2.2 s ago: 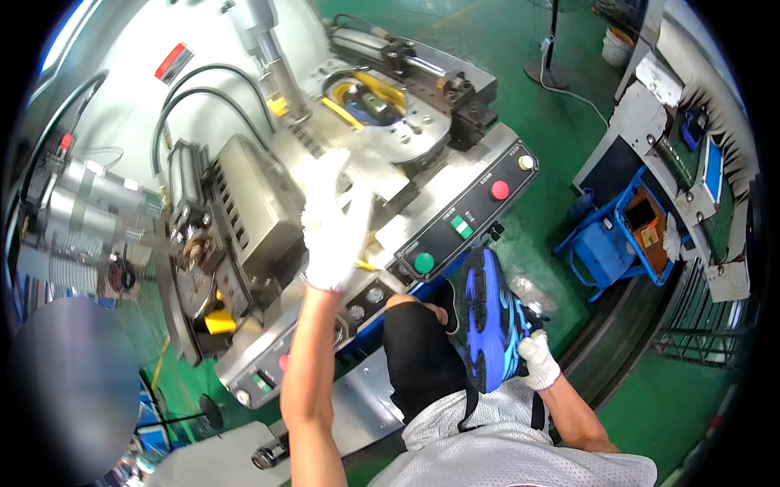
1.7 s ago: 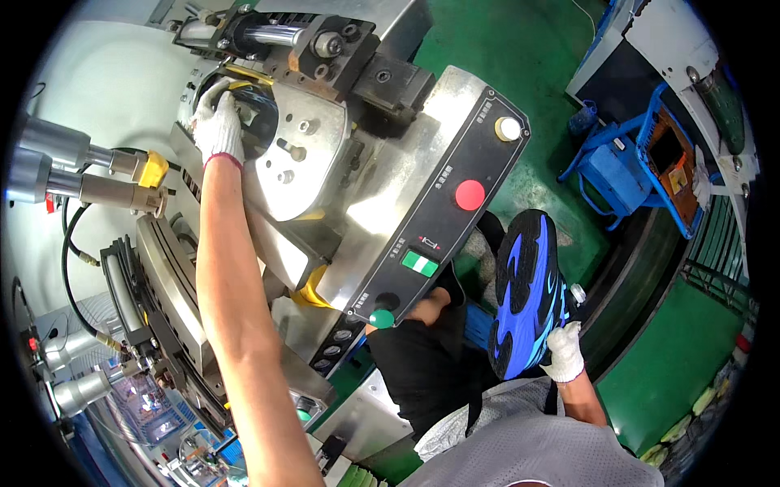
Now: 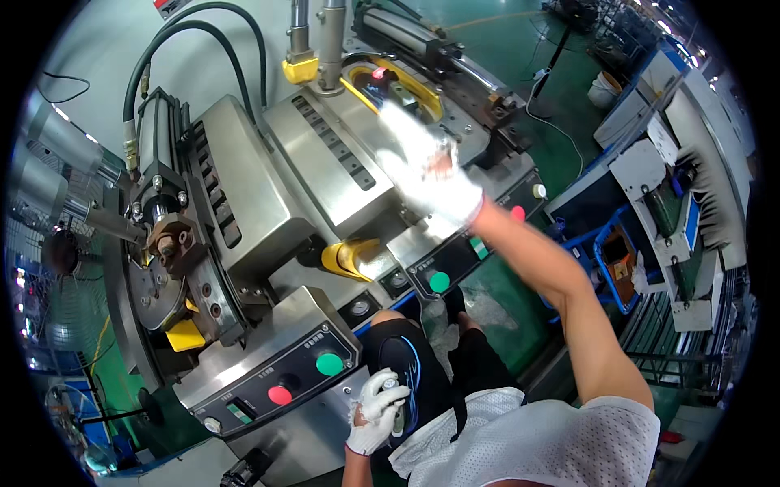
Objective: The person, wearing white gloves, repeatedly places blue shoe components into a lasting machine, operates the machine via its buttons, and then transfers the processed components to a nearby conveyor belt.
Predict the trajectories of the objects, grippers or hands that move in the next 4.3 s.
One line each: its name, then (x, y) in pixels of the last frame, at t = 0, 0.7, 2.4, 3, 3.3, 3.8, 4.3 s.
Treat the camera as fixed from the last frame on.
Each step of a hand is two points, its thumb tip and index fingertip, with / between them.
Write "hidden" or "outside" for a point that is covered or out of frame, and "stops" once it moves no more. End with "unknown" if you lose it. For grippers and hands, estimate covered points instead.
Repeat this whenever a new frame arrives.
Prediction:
blue and black shoe: (399, 380) (544, 365) hidden hidden hidden hidden hidden
blue and black shoe: hidden hidden (178, 250) (178, 250) (178, 250) (178, 250) (199, 243)
blue and black shoe: hidden hidden hidden outside outside (381, 461) (433, 379)
left hand: (401, 401)/(409, 392) (510, 372)/(522, 364) outside outside outside (334, 474)/(325, 449) (198, 234)/(169, 227)
right hand: (383, 163)/(389, 127) (501, 421)/(531, 361) (369, 428)/(340, 412) (373, 406)/(352, 395) (361, 429)/(343, 416) (369, 447)/(362, 454) (464, 365)/(420, 367)

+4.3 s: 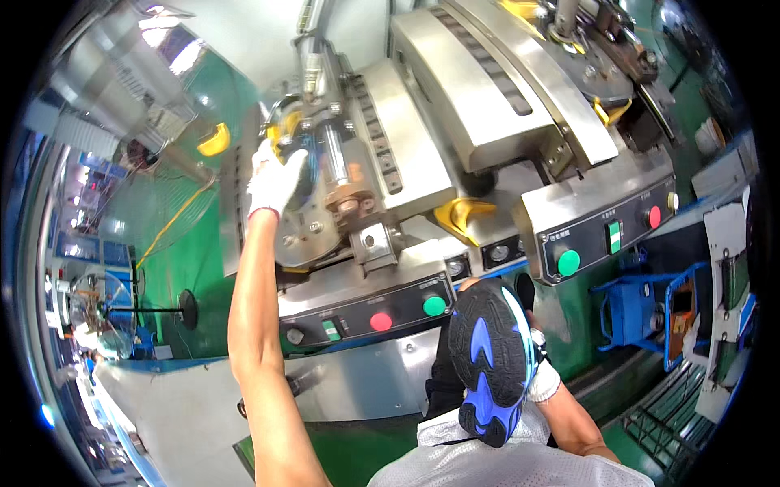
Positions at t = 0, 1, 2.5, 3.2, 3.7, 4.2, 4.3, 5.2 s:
blue and black shoe: (299, 164) (324, 399) (346, 400) (607, 388) (736, 259) hidden hidden hidden
blue and black shoe: (494, 359) (398, 264) (284, 168) hidden hidden hidden hidden hidden
left hand: (302, 155)/(269, 143) (330, 409)/(309, 405) (349, 404)/(333, 395) (577, 393)/(613, 356) (536, 389)/(542, 353) (403, 398)/(386, 387) (383, 407)/(368, 401) outside
right hand: (530, 353)/(487, 343) (405, 307)/(407, 260) (422, 321)/(404, 292) (571, 402)/(599, 364) (736, 261)/(735, 275) (701, 275)/(705, 271) (648, 288)/(655, 274) (385, 436)/(375, 426)

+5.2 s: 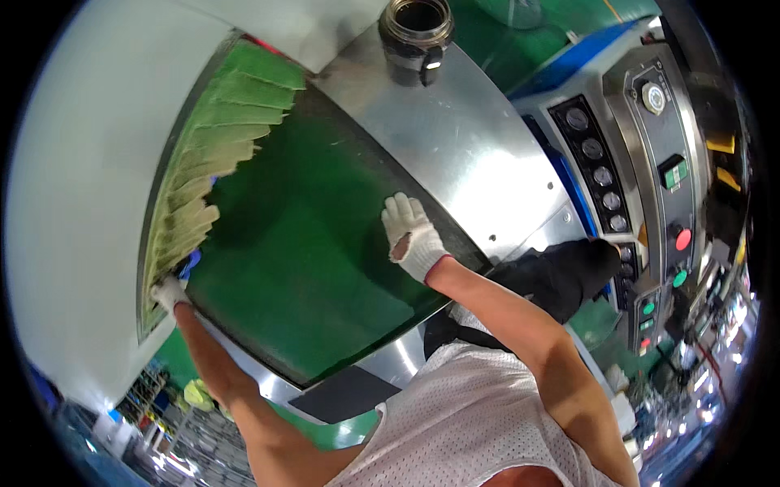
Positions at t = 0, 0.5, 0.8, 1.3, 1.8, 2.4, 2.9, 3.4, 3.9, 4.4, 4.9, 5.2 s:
blue and black shoe: hidden hidden hidden hidden (715, 345) (713, 267) (685, 363) (621, 303) (617, 297) (612, 339) (545, 464) (538, 461)
blue and black shoe: (188, 264) (200, 255) (287, 238) (627, 303) (621, 382) (573, 346) (655, 368) (713, 266) (722, 292) stops
left hand: (159, 270)/(154, 271) (179, 266)/(175, 271) (261, 240)/(253, 237) (522, 266)/(536, 261) (693, 334)/(711, 332) (722, 268)/(727, 263) (673, 343)/(682, 326) (581, 299)/(594, 312) (578, 294)/(590, 305) (598, 302)/(605, 307) (543, 464)/(542, 477) (548, 386)/(559, 391)
right hand: (392, 235)/(390, 210) (395, 238)/(392, 213) (397, 243)/(388, 216) (519, 280)/(536, 254) (579, 372)/(583, 342) (539, 351)/(535, 347) (634, 366)/(636, 363) (712, 263)/(711, 269) (694, 295)/(706, 298) (602, 326)/(626, 321) (543, 452)/(538, 452) (542, 459)/(525, 463)

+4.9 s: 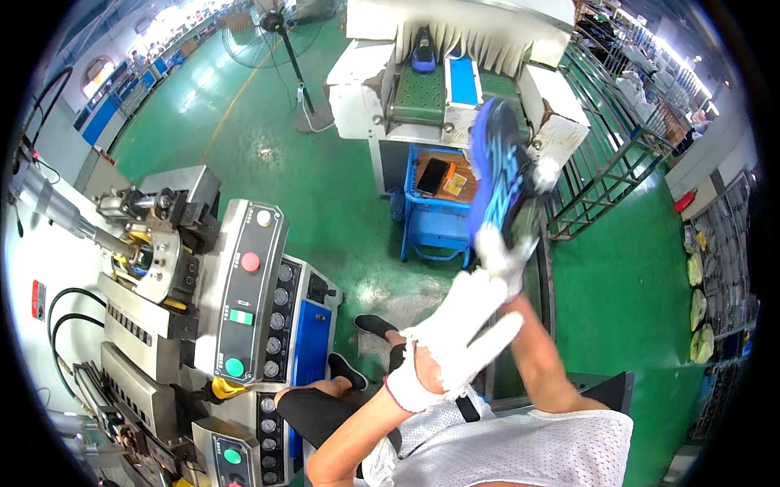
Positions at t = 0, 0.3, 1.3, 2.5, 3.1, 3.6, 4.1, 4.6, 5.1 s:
blue and black shoe: (502, 177) (493, 106) hidden hidden hidden hidden hidden hidden hidden
blue and black shoe: hidden hidden hidden (154, 468) (149, 430) (155, 477) outside outside outside
blue and black shoe: outside outside outside outside (322, 418) (281, 425) (162, 481) (160, 414) (153, 442)
left hand: (487, 343)/(511, 317) (408, 377)/(402, 359) outside outside (156, 425)/(142, 433) (157, 486)/outside outside outside outside
right hand: (491, 221)/(498, 200) (499, 112)/(522, 116) (326, 404)/(300, 397) (332, 473)/(336, 480) (334, 412)/(327, 406) (320, 428)/(298, 407) (159, 468)/(156, 454) (151, 415)/(147, 402) outside/(192, 484)

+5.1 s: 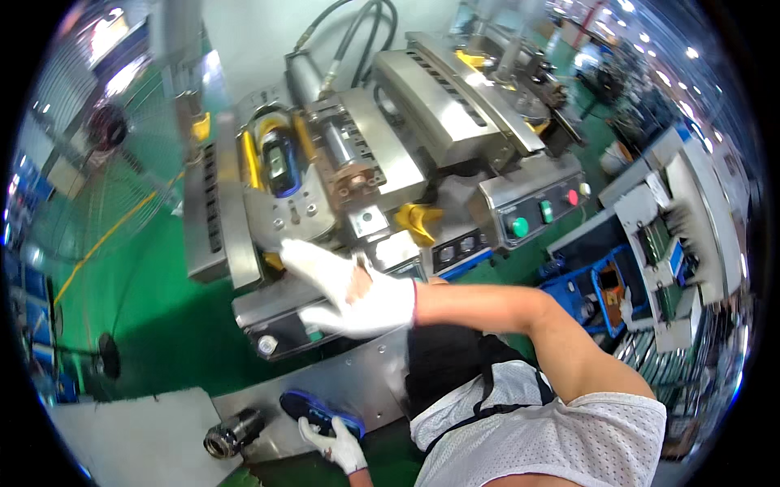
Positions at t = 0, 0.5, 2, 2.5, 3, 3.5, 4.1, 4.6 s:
blue and black shoe: (322, 415) (406, 398) hidden hidden hidden hidden hidden (672, 215)
blue and black shoe: outside outside outside outside outside outside (385, 396) (543, 307)
left hand: (334, 423)/(302, 420) (345, 389)/(342, 389) (393, 390)/(383, 383) outside outside outside (428, 395)/(420, 388) (519, 174)/(515, 140)
right hand: (312, 304)/(297, 245) (423, 382)/(402, 325) (595, 267)/(597, 263) (502, 284)/(497, 264) (549, 242)/(546, 224) (539, 276)/(534, 260) (431, 399)/(413, 372) (545, 328)/(531, 314)

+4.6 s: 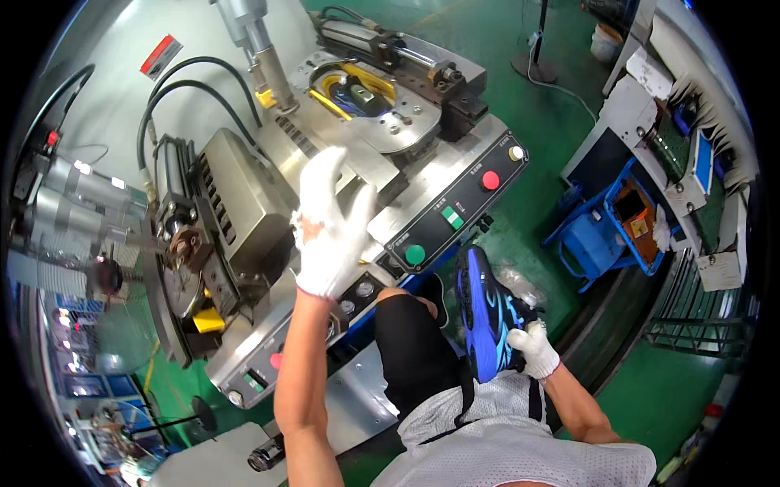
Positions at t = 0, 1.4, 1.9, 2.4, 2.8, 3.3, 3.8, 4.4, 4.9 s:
blue and black shoe: (357, 96) (394, 356) (394, 350) (393, 353) (396, 349) (624, 244) (708, 209) hidden hidden
blue and black shoe: (490, 314) (360, 84) (348, 94) (341, 93) (341, 93) (341, 93) hidden hidden hidden
left hand: (367, 191)/(341, 155) (401, 374)/(401, 363) (389, 376)/(389, 369) (394, 373)/(395, 362) (400, 356)/(400, 344) (619, 357)/(647, 338) (461, 357)/(463, 340) (422, 376)/(415, 365) outside
right hand: (504, 334)/(499, 309) (377, 83)/(403, 73) (348, 101)/(368, 86) (368, 243)/(356, 181) (414, 323)/(413, 263) (595, 320)/(610, 298) (705, 209)/(716, 229) (614, 242)/(622, 232) (471, 277)/(463, 255)

